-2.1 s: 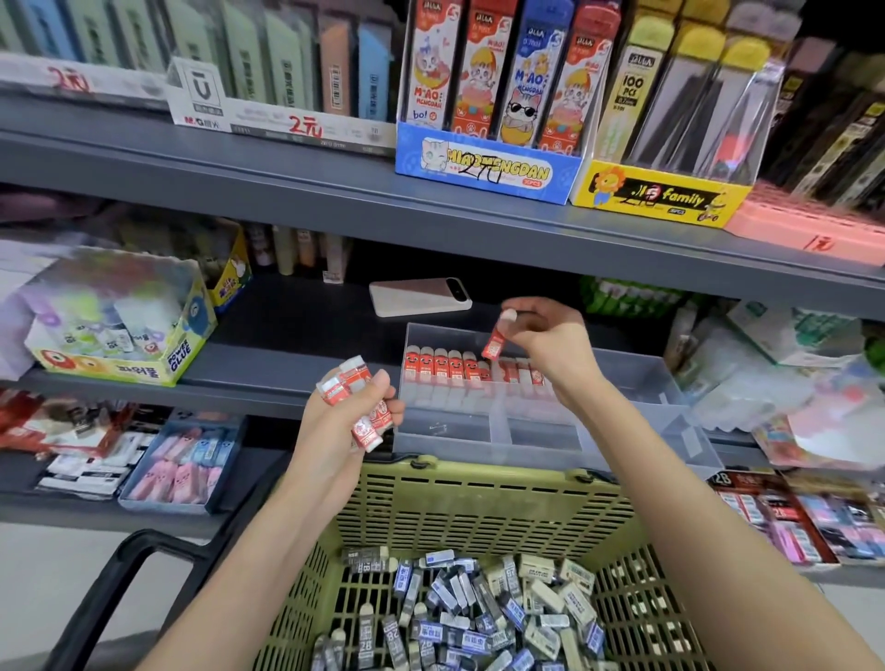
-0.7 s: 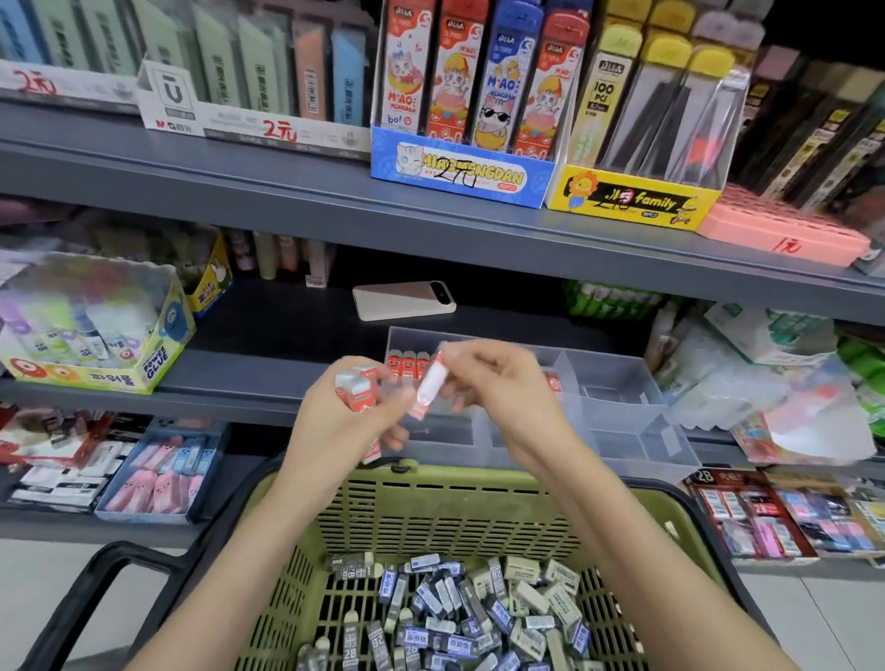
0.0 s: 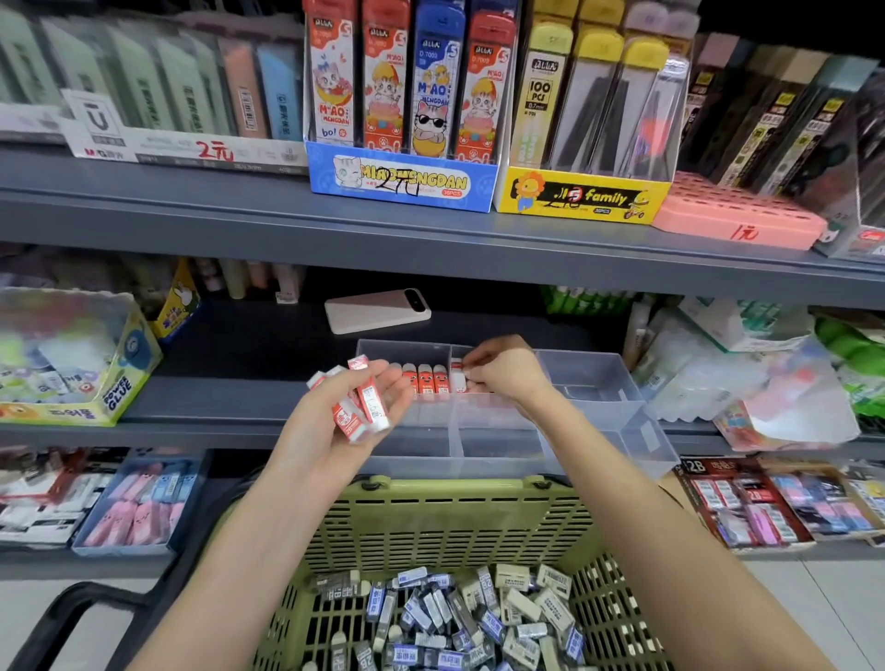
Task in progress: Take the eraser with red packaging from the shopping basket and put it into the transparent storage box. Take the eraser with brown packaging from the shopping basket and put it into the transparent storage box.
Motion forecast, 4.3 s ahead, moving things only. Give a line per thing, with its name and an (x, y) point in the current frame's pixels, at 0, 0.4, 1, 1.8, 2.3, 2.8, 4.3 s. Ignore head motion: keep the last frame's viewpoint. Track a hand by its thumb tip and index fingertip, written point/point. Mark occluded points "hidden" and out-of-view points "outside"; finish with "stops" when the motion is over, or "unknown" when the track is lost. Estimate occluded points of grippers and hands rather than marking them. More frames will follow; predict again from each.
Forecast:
red-sleeved eraser: (373, 405) (386, 405) (526, 355) hidden hidden hidden hidden
red-sleeved eraser: (350, 419) (362, 422) (352, 421) (401, 380) (496, 360) hidden hidden
red-sleeved eraser: (329, 379) (338, 381) (326, 380) (359, 413) (409, 402) (421, 395) hidden
left hand: (381, 374)/(397, 366) (380, 363)/(400, 365) (364, 348)/(368, 377) (401, 368)/(390, 369) (414, 354)/(436, 365) (418, 370)/(419, 358) (370, 444)/(367, 424)
right hand: (468, 373)/(463, 367) (383, 393)/(394, 403) (511, 346)/(516, 346) (427, 362)/(434, 383) (495, 374)/(491, 381) (475, 378)/(501, 379) (494, 440)/(492, 450)

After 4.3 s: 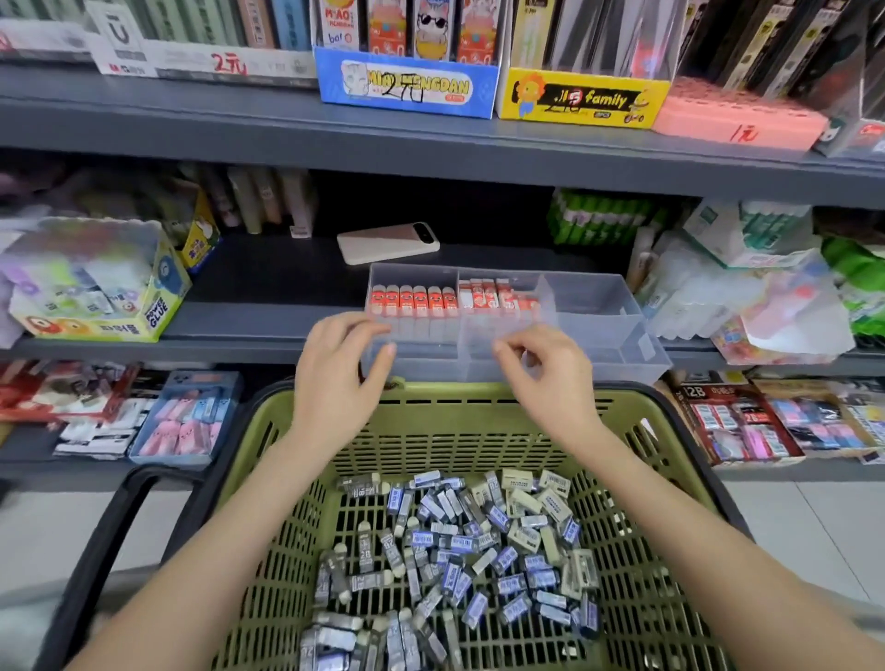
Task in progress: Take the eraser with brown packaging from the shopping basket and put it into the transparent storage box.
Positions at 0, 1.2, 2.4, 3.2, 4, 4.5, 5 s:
brown-sleeved eraser: hidden hidden hidden hidden hidden (436, 425) (421, 363)
brown-sleeved eraser: hidden hidden hidden hidden hidden (384, 391) (382, 357)
brown-sleeved eraser: hidden hidden hidden (307, 467) (356, 486) (381, 471) (370, 446)
left hand: (386, 345)/(383, 331) (389, 435)/(392, 434) (351, 440)/(356, 437) (336, 418)/(343, 399) (394, 403)/(418, 440) (396, 384)/(428, 399) (405, 365)/(425, 374)
right hand: (498, 341)/(497, 352) (408, 558)/(409, 536) (387, 523)/(409, 533) (359, 595)/(340, 524) (367, 476)/(364, 410) (419, 398)/(422, 368) (428, 345)/(409, 332)

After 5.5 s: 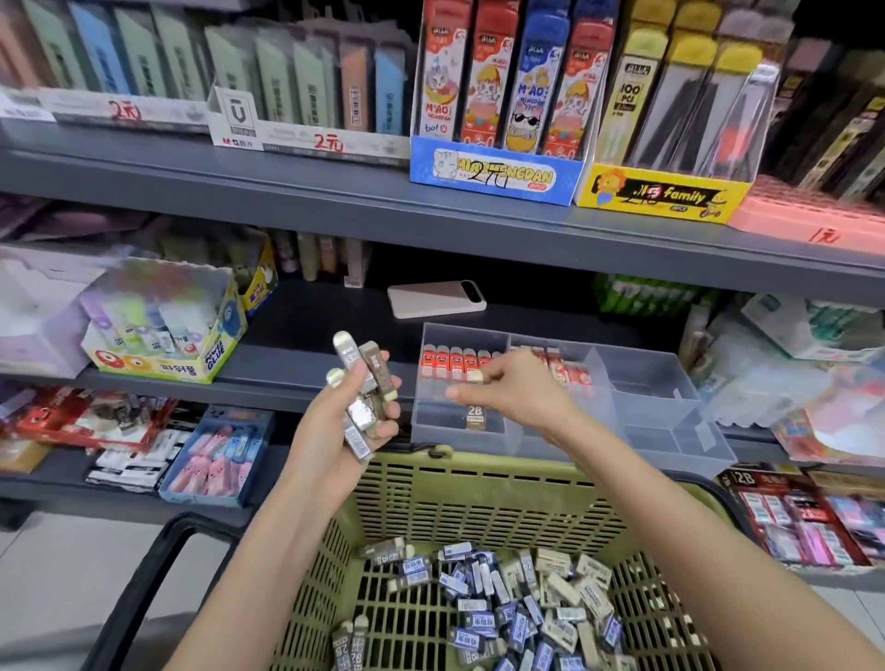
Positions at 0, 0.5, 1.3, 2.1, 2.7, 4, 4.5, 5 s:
brown-sleeved eraser: (476, 401) (430, 411) (420, 417) stops
brown-sleeved eraser: (378, 368) (374, 379) (397, 391) (440, 418) stops
brown-sleeved eraser: (353, 360) (346, 372) (369, 378) (360, 377) (362, 377) (452, 419) stops
brown-sleeved eraser: (357, 405) (352, 410) (368, 420) (364, 417) (366, 418) (378, 416) (394, 407) (469, 418)
brown-sleeved eraser: (357, 441) (353, 447) (364, 457) (360, 451) (362, 450) (363, 452) (369, 454) (360, 451)
left hand: (367, 362)/(391, 355) (362, 373)/(387, 369) (382, 377)/(411, 384) (375, 377)/(403, 378) (375, 379)/(402, 380) (367, 374)/(416, 382) (364, 369)/(425, 397) (348, 369)/(407, 387)
right hand: (443, 389)/(500, 399) (432, 419)/(435, 411) (389, 377)/(388, 365) (446, 412)/(465, 412) (447, 420)/(450, 416) (464, 394)/(461, 412) (393, 405)/(396, 386) (481, 412)/(473, 410)

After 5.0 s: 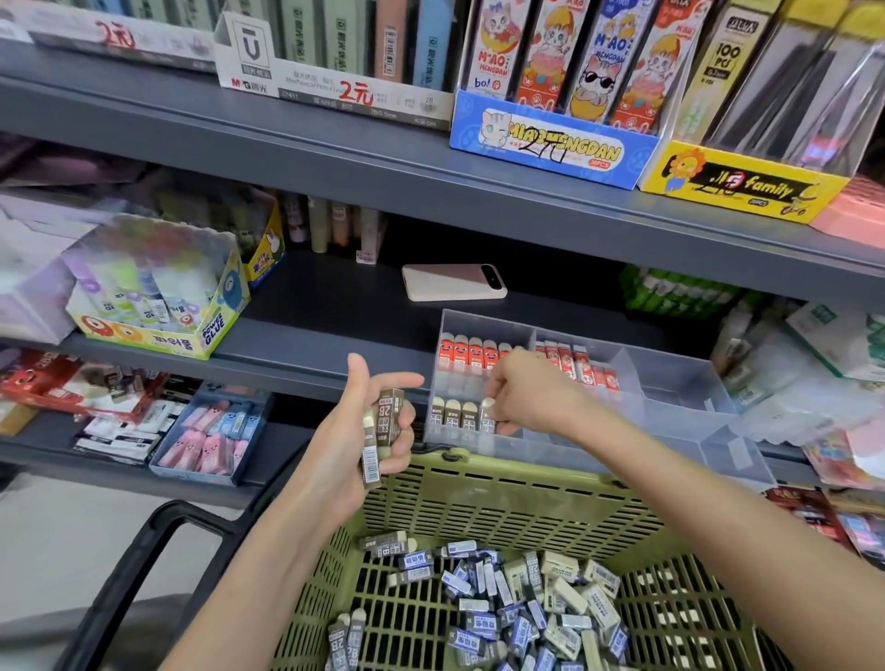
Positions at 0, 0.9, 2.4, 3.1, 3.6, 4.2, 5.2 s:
brown-sleeved eraser: (389, 416) (429, 383) (519, 426) stops
brown-sleeved eraser: (371, 450) (376, 454) (400, 409) (507, 380) (501, 417) (502, 425) (502, 425)
left hand: (362, 358)/(424, 380) (402, 377)/(431, 403) (395, 389)/(404, 364) (425, 396)/(423, 389) (424, 402)/(429, 398) (433, 412)/(441, 410) (344, 496)/(354, 482)
right hand: (499, 411)/(491, 408) (435, 384)/(440, 367) (501, 400)/(517, 406) (504, 371)/(505, 361) (495, 403)/(494, 395) (514, 393)/(503, 383) (404, 608)/(416, 605)

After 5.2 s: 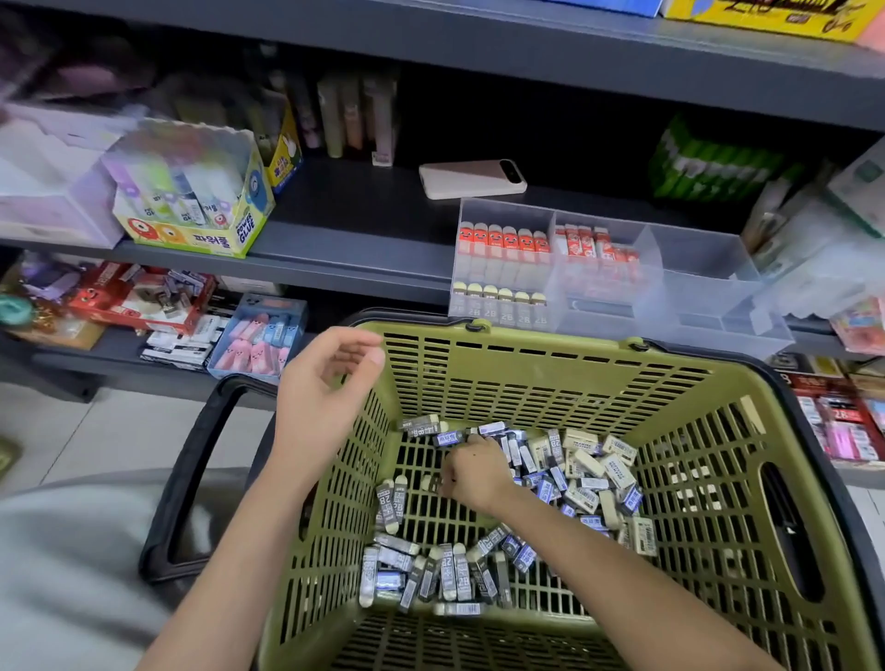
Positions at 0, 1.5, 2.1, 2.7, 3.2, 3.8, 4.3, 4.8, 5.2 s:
brown-sleeved eraser: hidden hidden hidden hidden hidden (496, 375) (523, 319) (492, 276) (459, 294)
brown-sleeved eraser: hidden hidden hidden hidden hidden hidden hidden (436, 215) (411, 228)
bunch of brown-sleeved erasers: hidden (412, 446) (407, 413) (344, 393) (345, 398) (448, 384) (478, 349) (397, 252) (382, 267)
left hand: (379, 355)/(387, 340) (385, 364)/(392, 346) (447, 413)/(443, 395) (378, 381)/(377, 390) (399, 389)/(372, 401) (483, 373)/(476, 363) (515, 368)/(509, 332) (427, 231)/(424, 211) (401, 240)/(404, 225)
right hand: (439, 475)/(450, 475) (410, 455)/(409, 425) (403, 466)/(391, 394) (366, 521)/(384, 456) (401, 512)/(407, 492) (466, 405)/(465, 381) (512, 330)/(491, 315) (477, 238)/(518, 278) (469, 275)/(457, 276)

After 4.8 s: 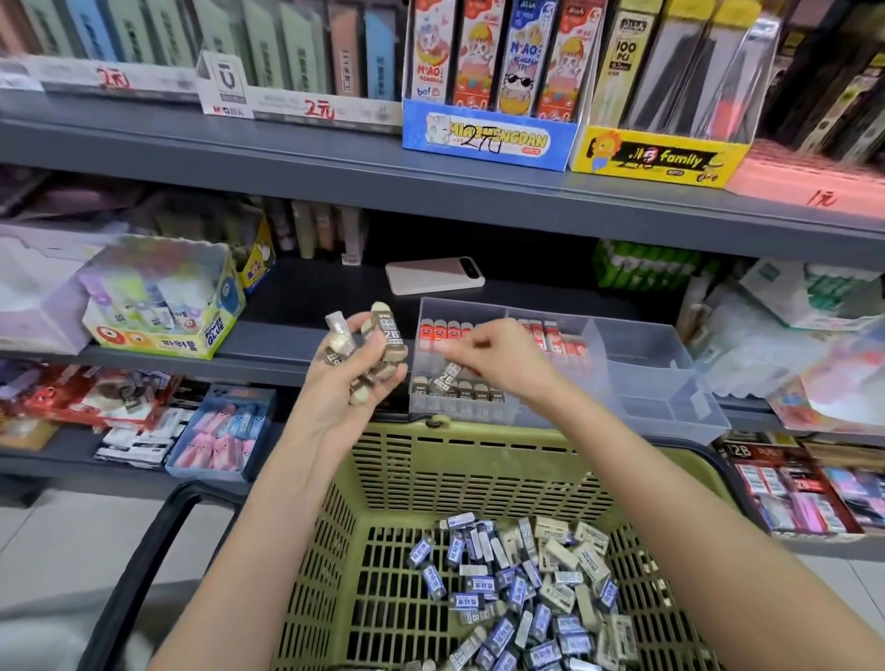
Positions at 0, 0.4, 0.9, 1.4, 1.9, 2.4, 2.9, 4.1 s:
brown-sleeved eraser: (447, 376) (420, 388) stops
brown-sleeved eraser: (389, 329) (367, 339) (406, 366) (440, 385) stops
brown-sleeved eraser: hidden hidden hidden (376, 359) (397, 358) (466, 381) (452, 388) (452, 388)
brown-sleeved eraser: hidden hidden hidden hidden hidden (371, 371) (385, 366) (469, 387)
bunch of brown-sleeved erasers: (355, 360) (342, 372) (366, 377) (346, 376) (355, 373) (354, 378) (354, 372) (381, 385)
left hand: (383, 340)/(381, 321) (361, 346)/(363, 333) (400, 371)/(396, 348) (375, 362)/(380, 347) (391, 365)/(388, 362) (381, 357)/(383, 359) (382, 354)/(390, 364) (396, 368)/(404, 371)
right hand: (432, 341)/(472, 376) (430, 371)/(419, 371) (398, 338)/(387, 340) (439, 374)/(444, 367) (420, 319)/(419, 345) (464, 358)/(461, 356) (457, 368)/(453, 380) (466, 360)/(461, 363)

